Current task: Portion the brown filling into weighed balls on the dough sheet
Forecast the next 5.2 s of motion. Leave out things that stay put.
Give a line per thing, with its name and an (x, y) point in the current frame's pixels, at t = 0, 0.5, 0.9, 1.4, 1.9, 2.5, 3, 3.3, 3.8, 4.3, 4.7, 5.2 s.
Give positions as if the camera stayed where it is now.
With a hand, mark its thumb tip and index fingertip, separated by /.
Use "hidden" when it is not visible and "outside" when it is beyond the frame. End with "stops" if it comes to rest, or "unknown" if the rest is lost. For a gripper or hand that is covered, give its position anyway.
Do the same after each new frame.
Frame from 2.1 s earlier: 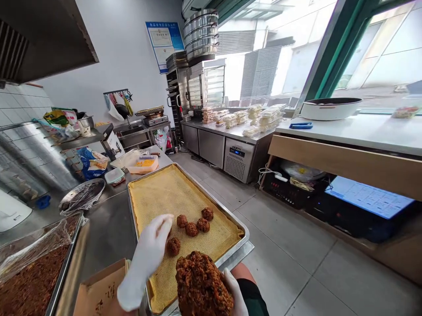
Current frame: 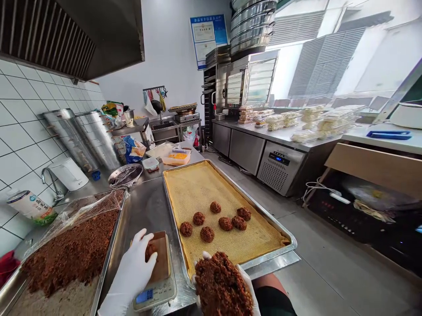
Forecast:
large lump of brown filling: (222, 287) (217, 289) (217, 296) (213, 303) (211, 313) (212, 310) (229, 303) (229, 300) (233, 298) (228, 294) (230, 294) (233, 295)
left hand: (149, 248)/(152, 236) (178, 275)/(185, 270) (204, 303)/(207, 281) (186, 305)/(191, 285) outside/(193, 307) (186, 303)/(193, 292) (156, 277)/(160, 268) (139, 250)/(142, 252) (110, 261)/(121, 248) (117, 266)/(124, 253) (126, 261)/(134, 249) (152, 256)/(154, 244)
right hand: (255, 268)/(262, 267) (231, 254)/(228, 238) (227, 268)/(214, 264) (226, 268)/(204, 262) (221, 275)/(199, 268) (225, 274)/(202, 265) (236, 272)/(213, 261) (234, 268)/(214, 260) (238, 266)/(218, 257) (232, 264)/(214, 256) (234, 265)/(219, 255) (236, 267)/(218, 256)

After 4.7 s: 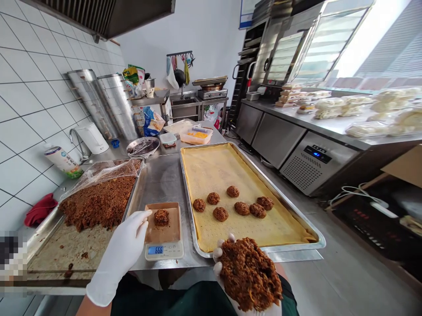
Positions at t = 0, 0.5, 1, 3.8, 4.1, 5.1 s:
brown filling ball: (161, 218) (165, 219) (157, 217) (153, 224) (150, 227) (169, 235)
left hand: (146, 221)/(153, 212) (168, 222)/(170, 213) (160, 212)/(168, 207) (151, 214)/(154, 209) (135, 202)/(146, 218) (180, 215)/(183, 219)

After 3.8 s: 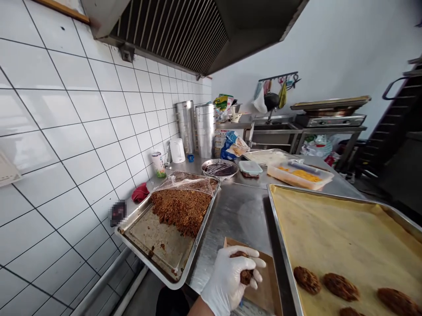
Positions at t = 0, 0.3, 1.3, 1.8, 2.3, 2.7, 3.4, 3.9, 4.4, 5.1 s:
brown filling ball: (244, 270) (238, 271) (256, 296) (302, 297) outside stops
left hand: (257, 261)/(256, 255) (233, 235)/(241, 259) (308, 292)/(305, 299) outside outside outside outside outside outside outside

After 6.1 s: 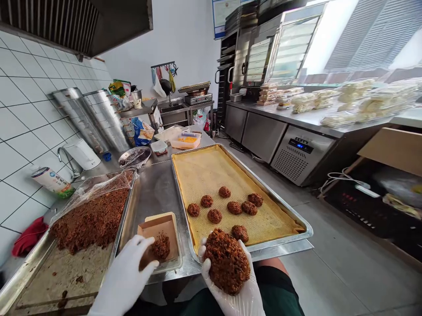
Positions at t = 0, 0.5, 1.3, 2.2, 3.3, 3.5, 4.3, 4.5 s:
large lump of brown filling: (226, 262) (220, 262) (223, 260) (219, 268) (228, 263) (230, 263) (226, 260) (226, 260)
brown filling ball: (161, 248) (162, 235) stops
square brown paper tray: (158, 239) (159, 230) stops
left hand: (154, 254)/(155, 240) (154, 242)/(166, 225) (206, 283)/(202, 250) (196, 269)/(205, 264) (158, 234)/(166, 233) (158, 233)/(166, 232) (148, 225)/(151, 213) (158, 225)/(161, 214)
right hand: (235, 240)/(214, 234) (226, 243)/(210, 235) (226, 242)/(210, 234) (226, 244)/(207, 237) (236, 243)/(221, 235) (237, 245)/(222, 236) (233, 244)/(219, 234) (233, 243)/(220, 234)

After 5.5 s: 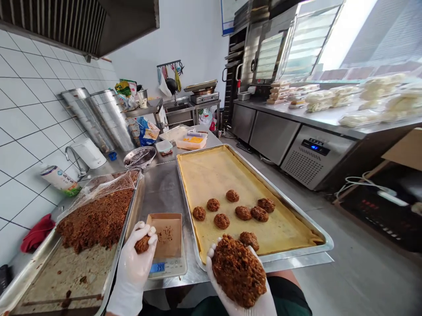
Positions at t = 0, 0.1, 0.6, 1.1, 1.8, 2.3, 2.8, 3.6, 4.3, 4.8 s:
large lump of brown filling: (239, 271) (239, 272) (242, 275) (247, 274) (253, 275) (258, 275) (263, 276) (310, 279) (272, 273) (248, 284)
brown filling ball: (142, 243) (141, 245) (155, 256) (166, 244) (173, 255) (173, 246) (190, 242) (216, 235) stops
left hand: (147, 230)/(144, 226) (145, 236)/(142, 228) (155, 222)/(155, 244) (166, 225)/(175, 230) (178, 226)/(186, 237) (169, 220)/(185, 241) (201, 227)/(204, 230) (248, 236)/(238, 228) (271, 272)/(276, 255) (251, 284)/(257, 284)
right hand: (243, 253)/(229, 240) (242, 253)/(227, 241) (245, 255)/(232, 242) (250, 256)/(240, 243) (256, 257)/(244, 242) (263, 257)/(250, 243) (270, 257)/(257, 246) (324, 264)/(302, 247) (308, 267)/(297, 244) (251, 257)/(243, 245)

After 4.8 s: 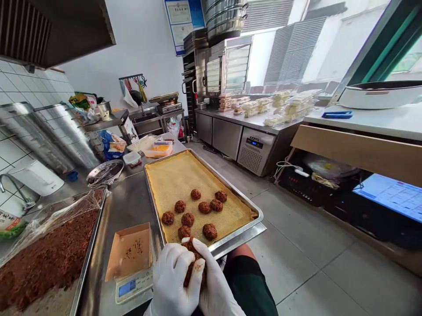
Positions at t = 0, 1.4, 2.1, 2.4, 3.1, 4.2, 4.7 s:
large lump of brown filling: (194, 263) (179, 268) (189, 259) (181, 260) (189, 258) (186, 274) (191, 268)
brown filling ball: hidden (124, 257) (127, 247) stops
left hand: (196, 262)/(198, 261) (124, 237)/(126, 244) (109, 249)/(109, 245) (151, 269)/(159, 265) (126, 260)/(140, 246) (160, 265)/(166, 266) (124, 243)/(123, 249)
right hand: (196, 241)/(192, 233) (190, 243)/(177, 239) (197, 239)/(184, 234) (190, 240)/(178, 236) (198, 239)/(184, 235) (193, 247)/(179, 244) (197, 243)/(182, 240)

